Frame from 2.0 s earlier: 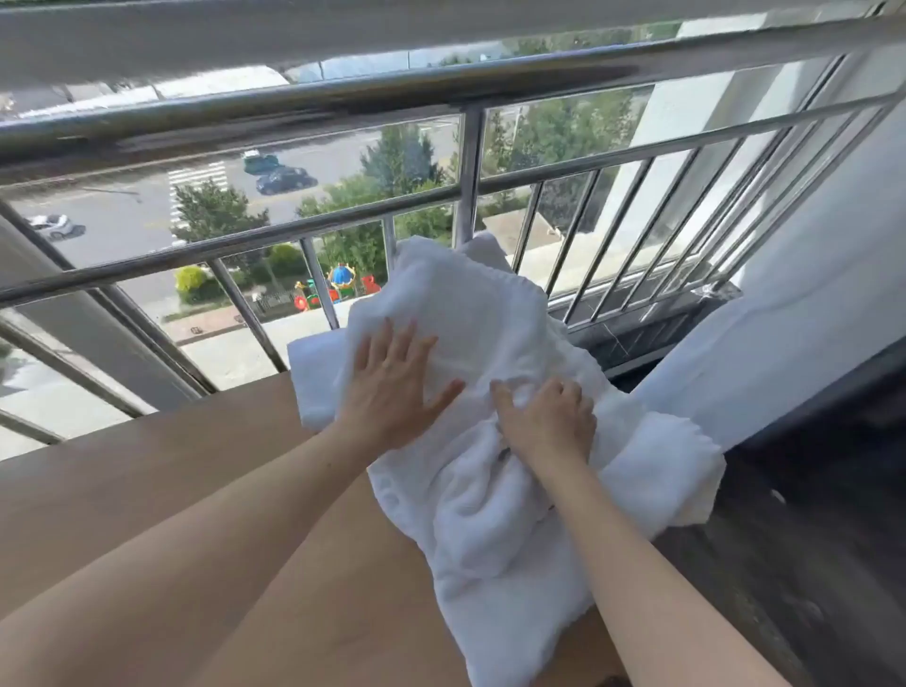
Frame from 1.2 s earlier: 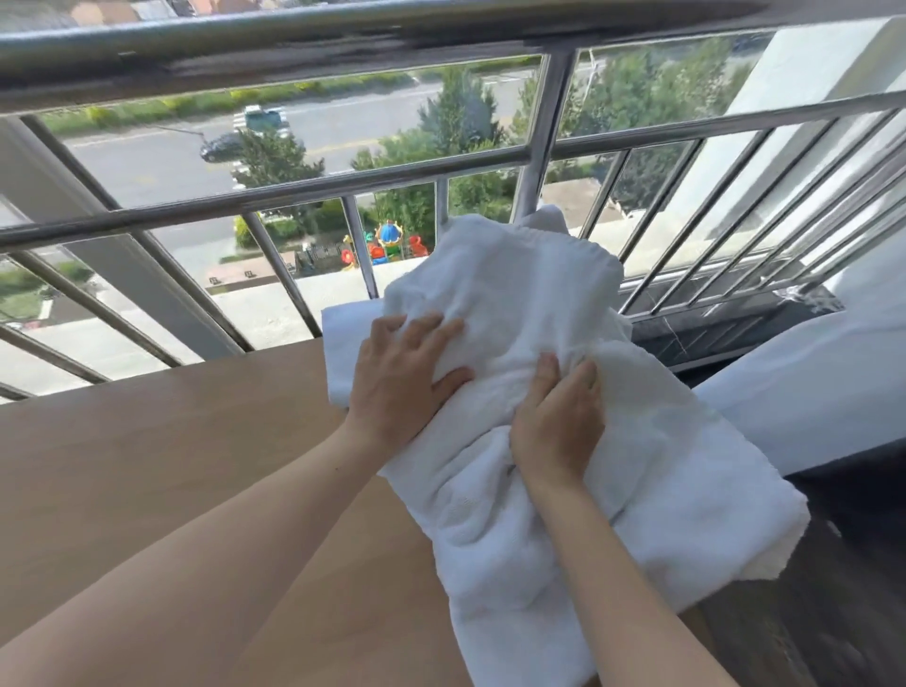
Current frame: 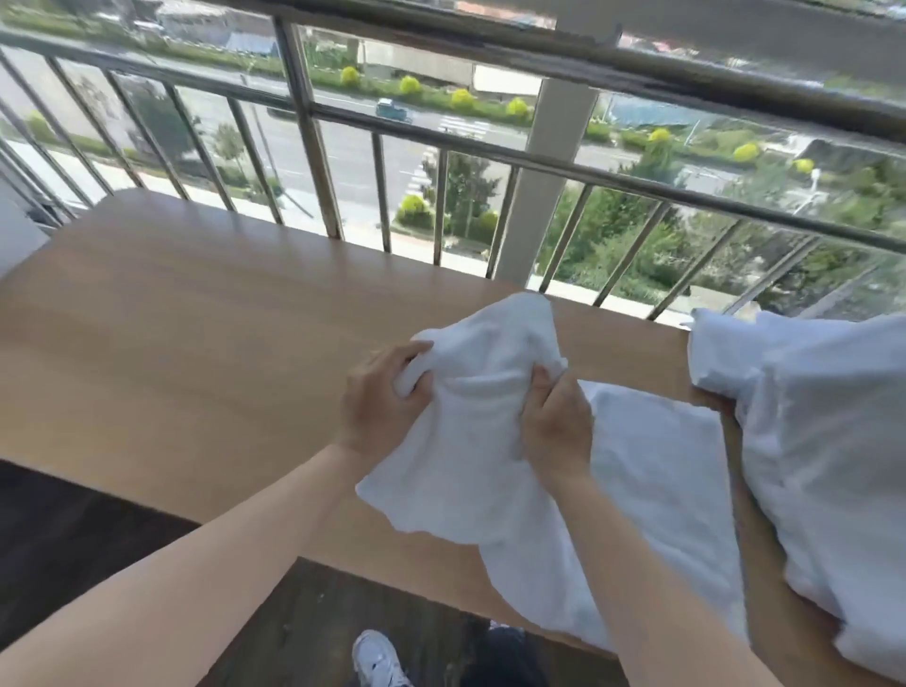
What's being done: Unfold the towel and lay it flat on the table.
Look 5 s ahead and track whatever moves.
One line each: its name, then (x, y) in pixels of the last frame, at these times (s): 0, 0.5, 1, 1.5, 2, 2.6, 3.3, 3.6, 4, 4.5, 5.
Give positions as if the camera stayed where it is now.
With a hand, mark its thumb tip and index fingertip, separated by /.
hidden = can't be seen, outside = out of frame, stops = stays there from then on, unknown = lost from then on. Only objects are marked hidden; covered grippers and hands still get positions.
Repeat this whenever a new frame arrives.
white hotel towel: (552, 475) (449, 404) (398, 380) (332, 372) (304, 351) (301, 352) (301, 356) (330, 371) (323, 367) (331, 363) (313, 358)
left hand: (424, 379)/(427, 348) (293, 349)/(293, 326) (263, 320)/(250, 310) (237, 312)/(238, 293) (223, 304)/(242, 279) (209, 306)/(212, 306) (201, 320)/(187, 318) (255, 278)/(248, 282) (234, 275)/(234, 276) (237, 262)/(239, 266) (222, 288)/(210, 298)
right hand: (545, 366)/(545, 390) (392, 341)/(400, 363) (337, 349)/(360, 323) (244, 336)/(286, 320) (242, 335)/(274, 311) (250, 333)/(282, 308) (255, 337)/(284, 312) (254, 333)/(284, 310) (254, 339)/(286, 314) (251, 344)/(283, 314) (243, 342)/(277, 315)

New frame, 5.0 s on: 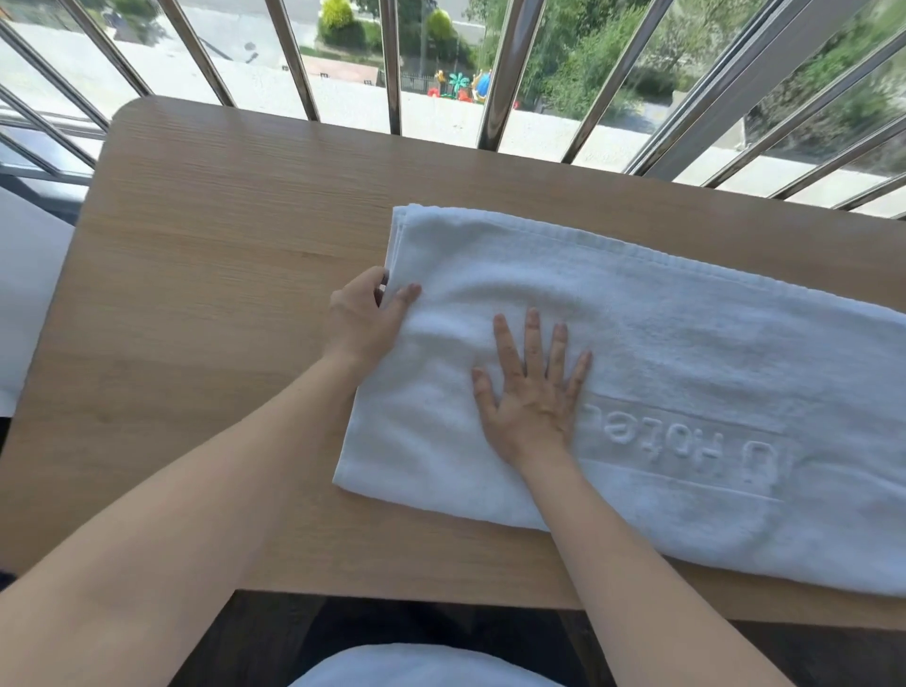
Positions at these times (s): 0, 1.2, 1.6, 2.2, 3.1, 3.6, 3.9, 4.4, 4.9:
white hotel towel: (623, 390) (635, 405) (674, 410) (674, 410) (680, 406) (683, 407) (693, 413) (668, 397) (668, 397)
left hand: (412, 283)/(394, 300) (405, 390)/(360, 381) (587, 452)/(568, 392) (768, 470)/(761, 411) (794, 462)/(776, 400) (804, 463)/(795, 403) (806, 464)/(795, 403) (807, 462)/(792, 403) (733, 411)/(728, 360)
right hand: (481, 366)/(509, 315) (504, 403)/(526, 349) (609, 426)/(626, 375) (835, 439)/(859, 407) (898, 400)/outside outside outside outside (747, 423)/(749, 379)

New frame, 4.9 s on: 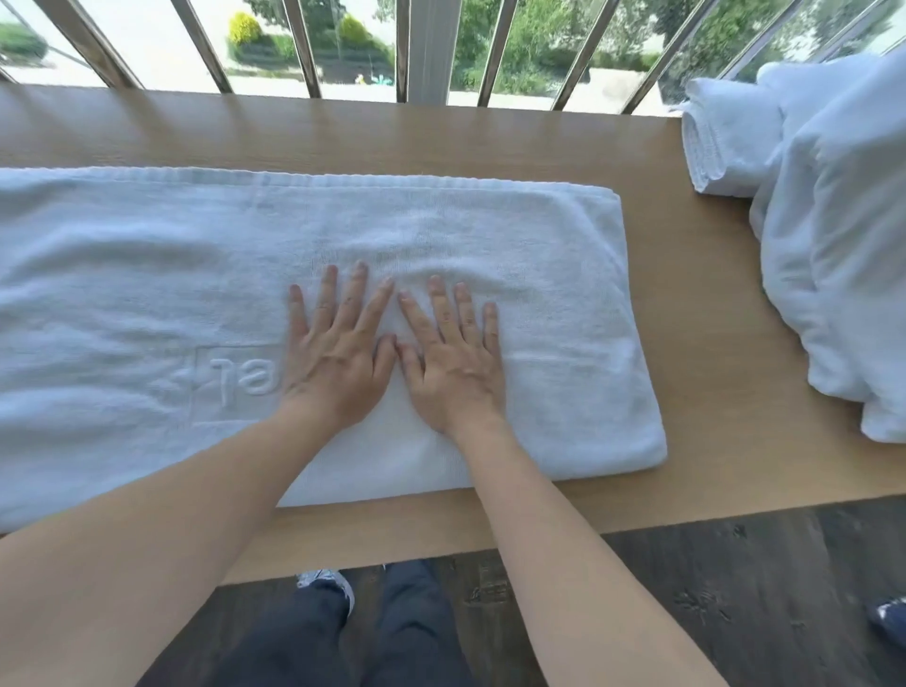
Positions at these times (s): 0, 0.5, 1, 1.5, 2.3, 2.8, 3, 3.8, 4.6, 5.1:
left hand: (387, 331)/(381, 278) (391, 342)/(383, 281) (390, 341)/(383, 279) (392, 339)/(382, 279) (228, 367)/(244, 315) (189, 256)/(191, 204) (179, 229)/(173, 175) (74, 224)/(35, 170) (44, 378)/outside (198, 391)/(171, 327)
right hand: (406, 343)/(410, 295) (517, 233)/(533, 193) (467, 274)/(496, 231) (538, 375)/(567, 332) (268, 325)/(293, 275) (256, 324)/(291, 275) (253, 323)/(287, 271) (238, 335)/(260, 270) (245, 328)/(265, 272) (267, 325)/(268, 268)

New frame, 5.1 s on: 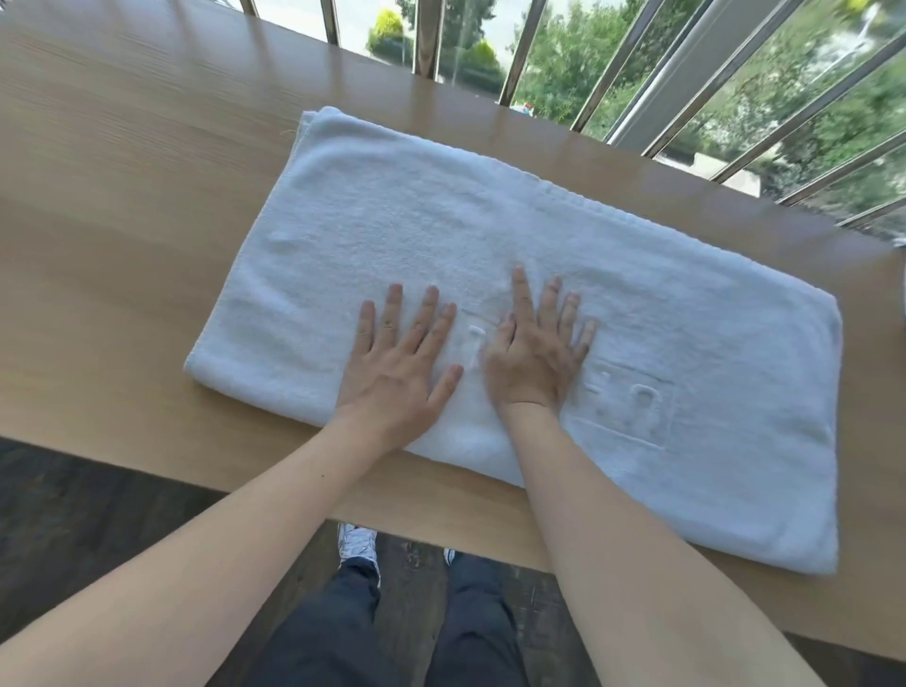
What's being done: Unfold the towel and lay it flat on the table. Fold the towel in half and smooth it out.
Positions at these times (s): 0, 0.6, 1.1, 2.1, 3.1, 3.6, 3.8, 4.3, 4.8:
white hotel towel: (531, 333) (531, 333) (531, 333) (570, 316) (530, 308) (466, 296) (468, 303) (467, 292) (462, 294)
left hand: (455, 361)/(445, 298) (655, 353)/(644, 292) (812, 345)/(806, 293) outside/(868, 320) (633, 125)/(611, 122) (394, 108)/(365, 84) (389, 135)/(368, 120) (389, 122)/(372, 114) (367, 134)/(342, 133)
right hand: (511, 321)/(526, 273) (696, 350)/(719, 313) (817, 409)/(843, 388) (848, 416)/(843, 422) (522, 316)/(527, 327) (292, 253)/(309, 267) (280, 265)/(296, 274) (271, 297)/(312, 315) (234, 282)/(267, 317)

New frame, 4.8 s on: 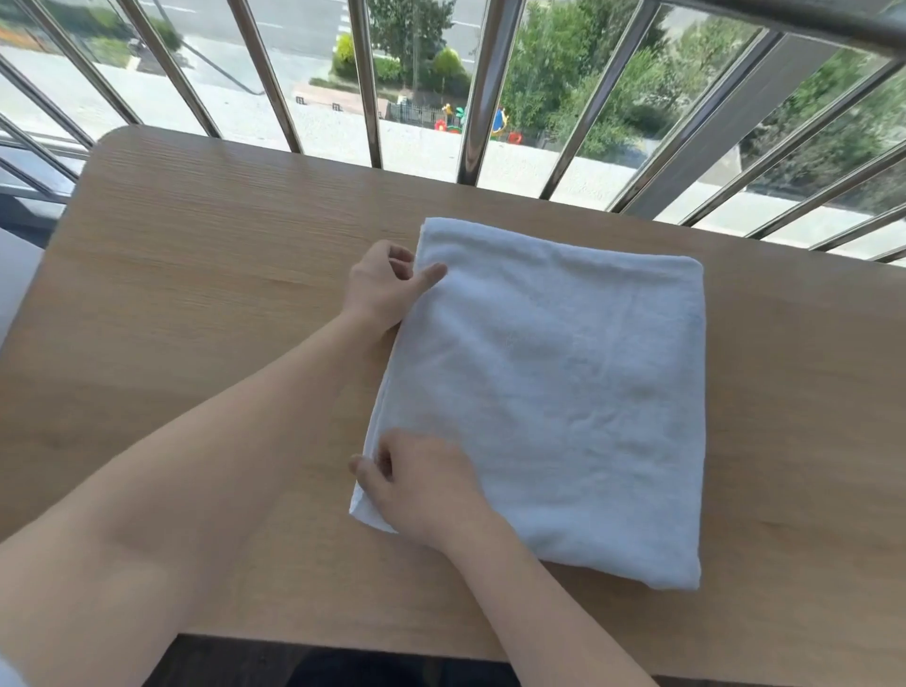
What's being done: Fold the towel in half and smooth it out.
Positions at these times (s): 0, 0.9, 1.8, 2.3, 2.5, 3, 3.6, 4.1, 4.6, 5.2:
white hotel towel: (545, 397) (525, 382) (527, 392) (550, 387) (567, 393) (559, 365) stops
left hand: (442, 267)/(412, 264) (439, 304)/(417, 315) (397, 425)/(355, 419) (503, 436)/(465, 361) (494, 397)/(470, 333) (532, 371)/(528, 321) (553, 392)/(536, 333) (545, 387)/(534, 332) (555, 385)/(566, 330) (597, 294)/(612, 250)
right hand: (356, 452)/(388, 476) (552, 419)/(556, 392) (532, 418)/(510, 386) (563, 413)/(558, 368) (573, 449)/(575, 405) (576, 422)/(570, 368) (602, 306)/(606, 256) (633, 336)/(647, 293) (574, 419)/(600, 367) (578, 419)/(604, 367)

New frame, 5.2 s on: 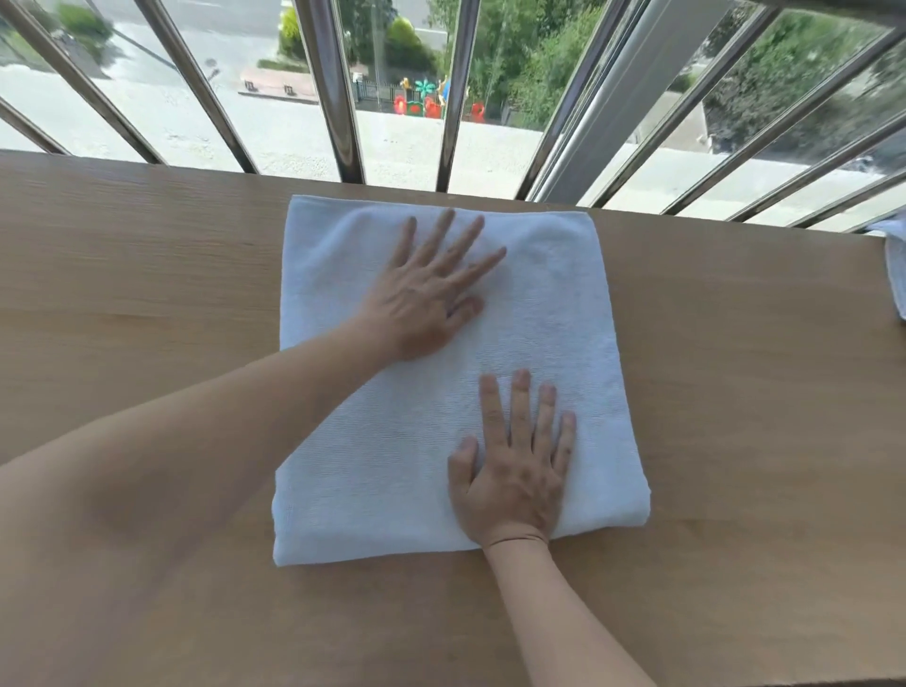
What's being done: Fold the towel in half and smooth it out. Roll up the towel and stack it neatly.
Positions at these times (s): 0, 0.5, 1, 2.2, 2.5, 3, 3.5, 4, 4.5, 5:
white hotel towel: (453, 375) (453, 375) (453, 375) (453, 375) (453, 375) (447, 382) (452, 334) (457, 291) (459, 279) (460, 273)
left hand: (484, 296)/(499, 245) (499, 249)/(498, 205) (398, 260)/(373, 209) (372, 499)/(368, 435) (368, 558)/(372, 492) (340, 572)/(315, 483) (306, 324)/(313, 307) (334, 205)/(311, 266) (409, 219)/(377, 175) (445, 237)/(425, 181)
right hand: (474, 436)/(499, 376) (475, 434)/(498, 376) (477, 435)/(499, 375) (497, 497)/(549, 432) (468, 559)/(505, 468) (516, 515)/(497, 447) (545, 348)/(552, 335) (498, 211)/(504, 221) (477, 184)/(500, 212) (465, 242)/(471, 197)

